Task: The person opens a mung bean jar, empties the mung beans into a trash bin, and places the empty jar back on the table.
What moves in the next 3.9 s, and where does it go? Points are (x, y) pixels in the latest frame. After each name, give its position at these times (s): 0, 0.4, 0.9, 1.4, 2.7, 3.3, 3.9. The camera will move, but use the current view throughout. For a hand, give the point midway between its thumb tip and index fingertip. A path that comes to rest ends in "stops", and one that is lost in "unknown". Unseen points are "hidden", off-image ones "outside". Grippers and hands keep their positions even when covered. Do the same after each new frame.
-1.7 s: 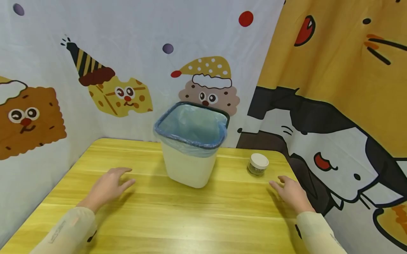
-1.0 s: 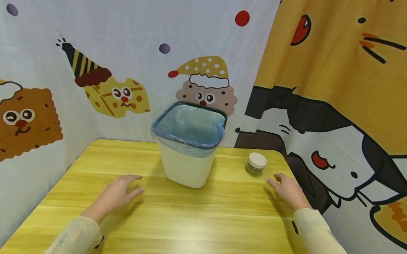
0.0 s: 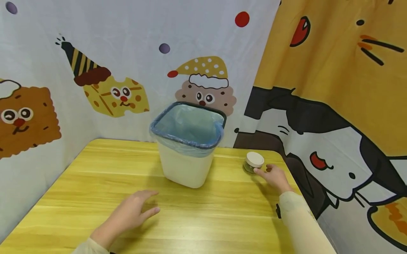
small clear jar: (252, 165) (253, 165) (253, 165) (253, 165) (255, 171) (254, 174) (250, 182)
round white jar lid: (255, 159) (255, 159) (255, 159) (255, 159) (256, 165) (256, 169) (252, 176)
left hand: (159, 201) (162, 206) (165, 209) stops
right hand: (263, 168) (260, 164) (258, 162) (257, 162) (256, 171) (255, 174) (250, 181)

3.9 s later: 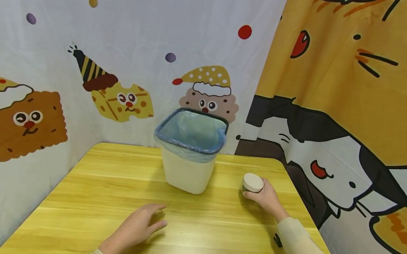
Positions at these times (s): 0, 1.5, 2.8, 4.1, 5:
small clear jar: (251, 188) (211, 220) (205, 224) (206, 216) (207, 221)
round white jar lid: (253, 182) (210, 212) (203, 217) (199, 208) (201, 212)
left hand: (167, 217) (192, 212) (209, 216) (206, 206) (204, 215)
right hand: (251, 188) (207, 221) (199, 226) (198, 217) (198, 221)

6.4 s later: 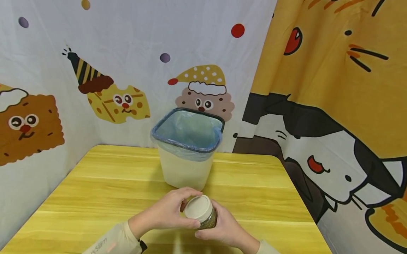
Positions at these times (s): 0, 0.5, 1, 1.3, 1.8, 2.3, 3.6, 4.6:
small clear jar: (204, 216) (204, 224) (204, 223) (205, 218) (205, 218) (204, 224) (204, 219) (205, 217)
round white jar lid: (198, 208) (198, 217) (198, 216) (198, 211) (199, 211) (197, 216) (197, 211) (194, 208)
left hand: (203, 209) (202, 222) (204, 219) (205, 213) (204, 212) (202, 220) (203, 215) (201, 209)
right hand: (198, 217) (197, 228) (197, 224) (198, 218) (199, 220) (196, 225) (199, 220) (200, 219)

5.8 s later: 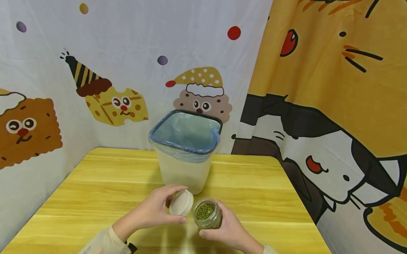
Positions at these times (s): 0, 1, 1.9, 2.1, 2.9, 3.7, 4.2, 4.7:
small clear jar: (208, 214) (209, 213) (216, 208) (218, 207) (222, 204) stops
round white jar lid: (181, 204) (168, 206) (145, 198) (139, 194) (135, 190) stops
green mung beans: (207, 213) (208, 212) (216, 206) (218, 206) (222, 203) stops
left hand: (188, 205) (175, 205) (149, 198) (143, 195) (137, 190) stops
right hand: (203, 217) (204, 215) (212, 209) (213, 208) (217, 204) stops

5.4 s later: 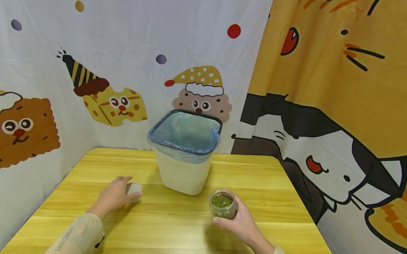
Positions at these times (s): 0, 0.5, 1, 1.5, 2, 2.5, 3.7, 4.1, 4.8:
small clear jar: (223, 205) (226, 203) (228, 202) (230, 201) (230, 200) (232, 199) (240, 190) (248, 169) (242, 112)
green mung beans: (223, 203) (225, 201) (228, 200) (230, 199) (230, 199) (232, 198) (240, 189) (248, 169) (243, 114)
left hand: (136, 186) (140, 180) (149, 170) (155, 159) (169, 150) (175, 150) stops
right hand: (218, 205) (221, 204) (223, 203) (225, 201) (226, 201) (228, 199) (236, 190) (244, 170) (239, 113)

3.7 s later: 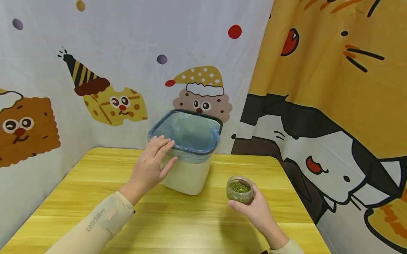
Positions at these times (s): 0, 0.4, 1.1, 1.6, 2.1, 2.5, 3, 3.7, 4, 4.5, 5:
small clear jar: (240, 190) (249, 169) (243, 113) (222, 105) (214, 110) stops
green mung beans: (240, 189) (249, 169) (243, 114) (224, 107) (215, 113) (212, 114) (211, 117) (211, 117) (210, 118) (208, 117) (206, 118)
right hand: (236, 190) (244, 170) (240, 114) (222, 107) (215, 112) stops

